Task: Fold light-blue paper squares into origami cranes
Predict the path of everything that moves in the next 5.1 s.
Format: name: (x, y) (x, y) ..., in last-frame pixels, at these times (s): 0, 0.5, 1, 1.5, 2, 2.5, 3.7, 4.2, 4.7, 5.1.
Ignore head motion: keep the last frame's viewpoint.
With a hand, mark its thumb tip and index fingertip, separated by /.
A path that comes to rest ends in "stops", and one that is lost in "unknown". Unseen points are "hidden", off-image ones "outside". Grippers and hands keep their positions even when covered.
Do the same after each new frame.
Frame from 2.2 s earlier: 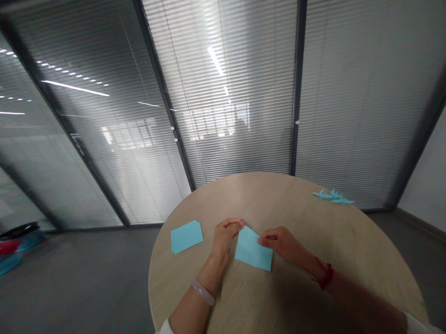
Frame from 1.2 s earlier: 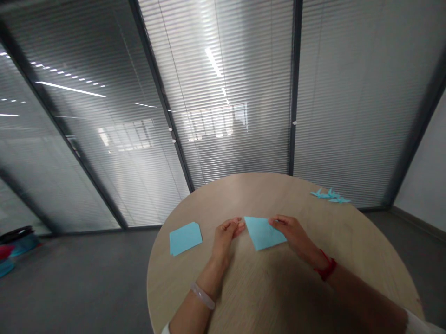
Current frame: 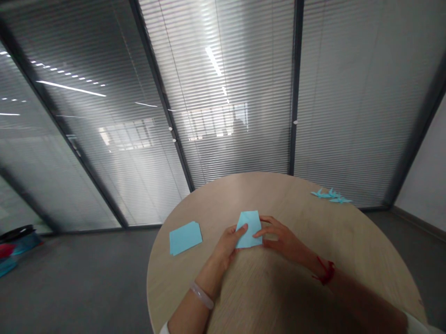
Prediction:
light-blue origami paper: (249, 229) (254, 229) (256, 229) (257, 232) (260, 233) (265, 221) stops
left hand: (249, 225)/(254, 230) (256, 232)/(263, 234) (258, 233)/(265, 239) (261, 239)/(266, 243) (263, 240)/(266, 242) (258, 233)/(254, 231) (255, 229)/(252, 232) (254, 229)/(251, 232) (251, 227)/(247, 229) (261, 232)/(257, 227)
right hand: (260, 242)/(254, 237) (259, 233)/(263, 240) (260, 232)/(265, 238) (261, 235)/(267, 228) (261, 233)/(261, 227) (268, 220)/(270, 222) stops

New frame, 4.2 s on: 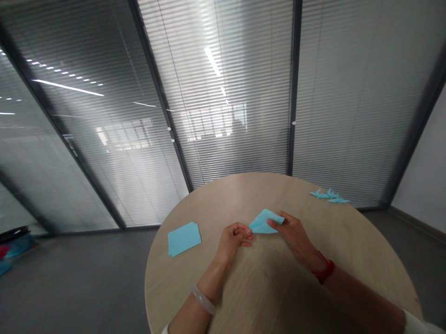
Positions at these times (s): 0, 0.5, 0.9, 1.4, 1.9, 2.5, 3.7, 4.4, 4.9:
light-blue origami paper: (266, 222) (266, 221) (264, 223) (260, 226) (258, 234) (259, 243) (259, 242) (259, 247) (260, 249)
left hand: (254, 230)/(251, 233) (251, 227)/(247, 229) (261, 233)/(257, 228) (253, 224)/(249, 224) (249, 222)/(248, 223) (246, 220)/(245, 227) (241, 217)/(248, 222) (246, 220)/(251, 223) (246, 219)/(252, 228)
right hand: (267, 221)/(270, 222) (269, 219)/(271, 222) (266, 221)/(268, 223) (262, 228)/(261, 228) (259, 238)/(259, 241) (259, 249)/(264, 252) (261, 250)/(265, 253) (257, 250)/(259, 252) (257, 253)/(265, 256)

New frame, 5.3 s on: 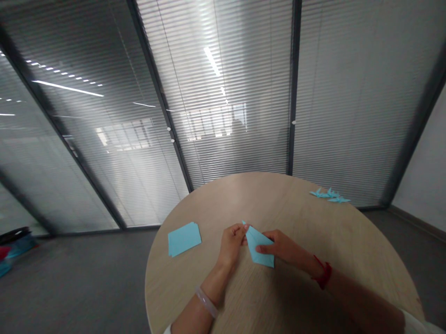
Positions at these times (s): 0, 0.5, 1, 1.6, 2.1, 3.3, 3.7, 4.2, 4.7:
light-blue origami paper: (260, 247) (263, 249) (261, 251) (259, 255) (260, 256) (258, 241) (262, 247) (265, 253) (266, 254)
left hand: (251, 224)/(250, 236) (254, 226)/(251, 239) (248, 222)/(249, 239) (245, 218)/(243, 240) (244, 219)/(244, 239) (260, 231)/(255, 242) (264, 237)/(258, 247) (269, 245)/(264, 251) (266, 235)/(265, 248)
right hand: (255, 250)/(259, 252) (252, 242)/(258, 250) (252, 248)/(259, 254) (250, 253)/(261, 259) (252, 255)/(265, 260) (259, 229)/(262, 241) (259, 230)/(263, 238) (259, 231)/(267, 240) (262, 225)/(261, 235)

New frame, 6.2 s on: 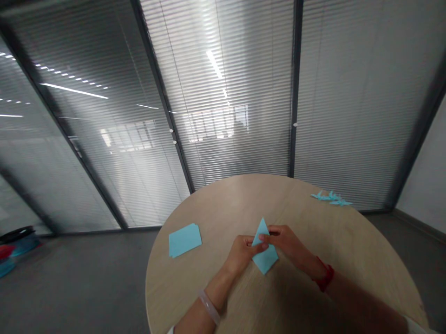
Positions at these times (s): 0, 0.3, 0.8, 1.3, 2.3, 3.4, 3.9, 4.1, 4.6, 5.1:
light-blue origami paper: (264, 250) (267, 253) (264, 259) (260, 258) (261, 243) (254, 224) (249, 228) (259, 241) (254, 235) (251, 237)
left hand: (270, 245)/(267, 254) (273, 249)/(267, 258) (268, 244)/(265, 253) (262, 235)/(257, 249) (258, 233)/(253, 248) (253, 235)/(246, 212) (242, 223)/(243, 232) (251, 231)/(252, 236) (248, 227)/(243, 236) (247, 227)/(245, 233)
right hand: (260, 235)/(262, 242) (264, 227)/(265, 232) (261, 229)/(261, 234) (260, 234)/(259, 237) (264, 230)/(264, 236) (265, 225)/(260, 224) (259, 233)/(256, 230) (258, 233)/(261, 225) (266, 238)/(260, 227) (261, 232)/(261, 220)

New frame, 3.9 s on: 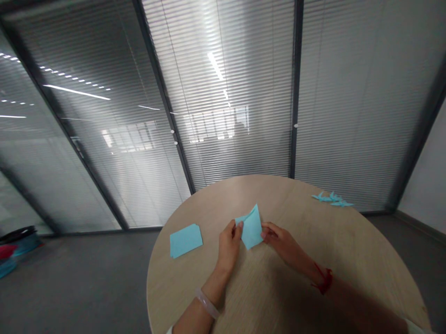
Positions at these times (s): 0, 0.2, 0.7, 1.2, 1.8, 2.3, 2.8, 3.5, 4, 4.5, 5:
light-blue origami paper: (251, 228) (260, 242) (256, 236) (253, 238) (257, 238) (257, 246) (258, 245) (261, 237) (262, 234) (262, 237) (263, 243)
left hand: (244, 223)/(245, 232) (253, 231)/(253, 237) (249, 227)/(244, 236) (248, 228)/(247, 234) (254, 234)/(249, 230) (254, 235)/(249, 231) (248, 225)/(253, 231) (248, 226)/(255, 228) (247, 223)/(257, 226) (248, 225)/(258, 228) (256, 232)/(264, 239)
right hand: (261, 233)/(257, 230) (260, 233)/(262, 226) (267, 238)/(261, 228) (263, 233)/(263, 220) (264, 234)/(265, 228) (262, 237)/(258, 233) (263, 234)/(257, 234) (267, 226)/(263, 223) (268, 225)/(265, 221) (267, 226)/(263, 223) (265, 229)/(261, 222)

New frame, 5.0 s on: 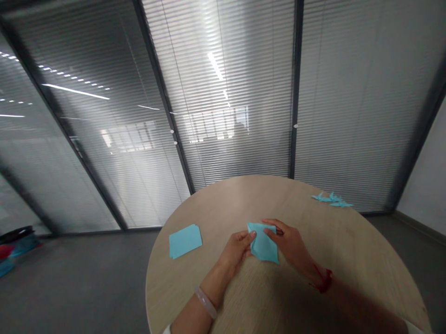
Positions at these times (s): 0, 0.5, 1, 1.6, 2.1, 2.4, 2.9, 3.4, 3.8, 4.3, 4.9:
light-blue origami paper: (263, 243) (254, 231) (253, 233) (263, 249) (255, 247) (251, 242) (250, 240) (254, 228) (255, 242) stops
left hand: (256, 232)/(264, 239) (248, 225)/(253, 227) (249, 226)/(250, 223) (260, 238)/(258, 238) (253, 230)/(254, 239) (248, 227)/(249, 236) (249, 226)/(251, 231) (252, 235)/(247, 222) (252, 248)/(250, 238) (249, 250)/(254, 240) (247, 245)/(252, 226)
right hand: (265, 229)/(261, 222) (268, 224)/(263, 216) (261, 233)/(261, 227) (264, 232)/(261, 232) (262, 235)/(254, 234) (265, 240)/(252, 230) (262, 237)/(258, 236) (266, 231)/(263, 228) (266, 243)/(261, 241) (268, 245)/(262, 243) (266, 244)/(256, 240)

